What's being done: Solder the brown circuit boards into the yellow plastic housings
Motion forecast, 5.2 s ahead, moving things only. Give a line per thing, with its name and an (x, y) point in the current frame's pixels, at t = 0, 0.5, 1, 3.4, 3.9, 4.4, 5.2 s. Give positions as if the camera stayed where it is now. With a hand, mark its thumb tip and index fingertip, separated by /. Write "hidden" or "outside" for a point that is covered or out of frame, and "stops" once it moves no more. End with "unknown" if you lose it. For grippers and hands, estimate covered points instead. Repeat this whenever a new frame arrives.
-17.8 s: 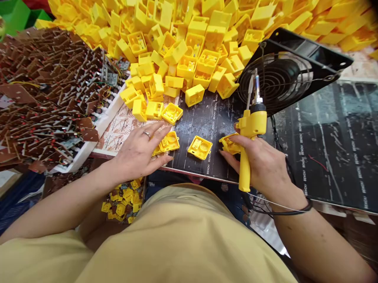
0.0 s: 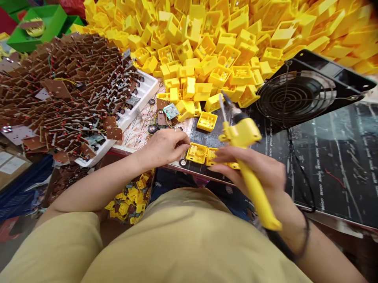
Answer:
yellow soldering gun: (242, 138) (239, 156) (237, 174) hidden hidden (247, 142) (256, 123)
left hand: (186, 145)/(186, 147) (187, 145)/(186, 146) (186, 145)/(184, 146) (183, 153)/(184, 157) (197, 166)/(210, 146) unknown

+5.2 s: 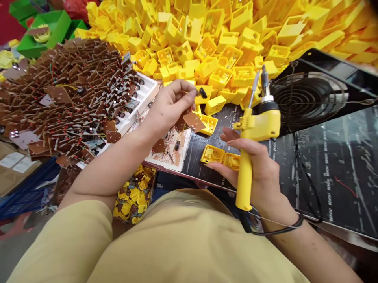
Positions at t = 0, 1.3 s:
yellow soldering gun: (256, 130) (301, 142)
brown circuit board with wires: (194, 122) (216, 146)
left hand: (200, 89)/(195, 96) (221, 156)/(210, 162)
right hand: (207, 165)/(225, 145) (222, 155)/(246, 150)

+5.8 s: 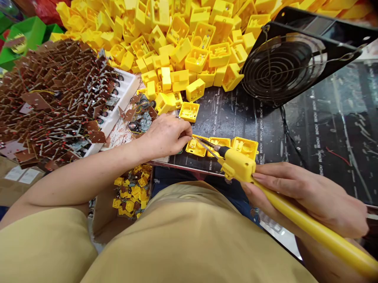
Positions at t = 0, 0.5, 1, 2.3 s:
yellow soldering gun: (239, 166) (254, 162) (289, 137) (229, 118)
left hand: (187, 137)/(186, 137) (187, 136)/(186, 138) (193, 141)/(197, 133) (189, 121)/(187, 124)
right hand: (248, 184)/(246, 182) (261, 184)/(266, 172) (261, 165)/(274, 134) (203, 153)/(209, 137)

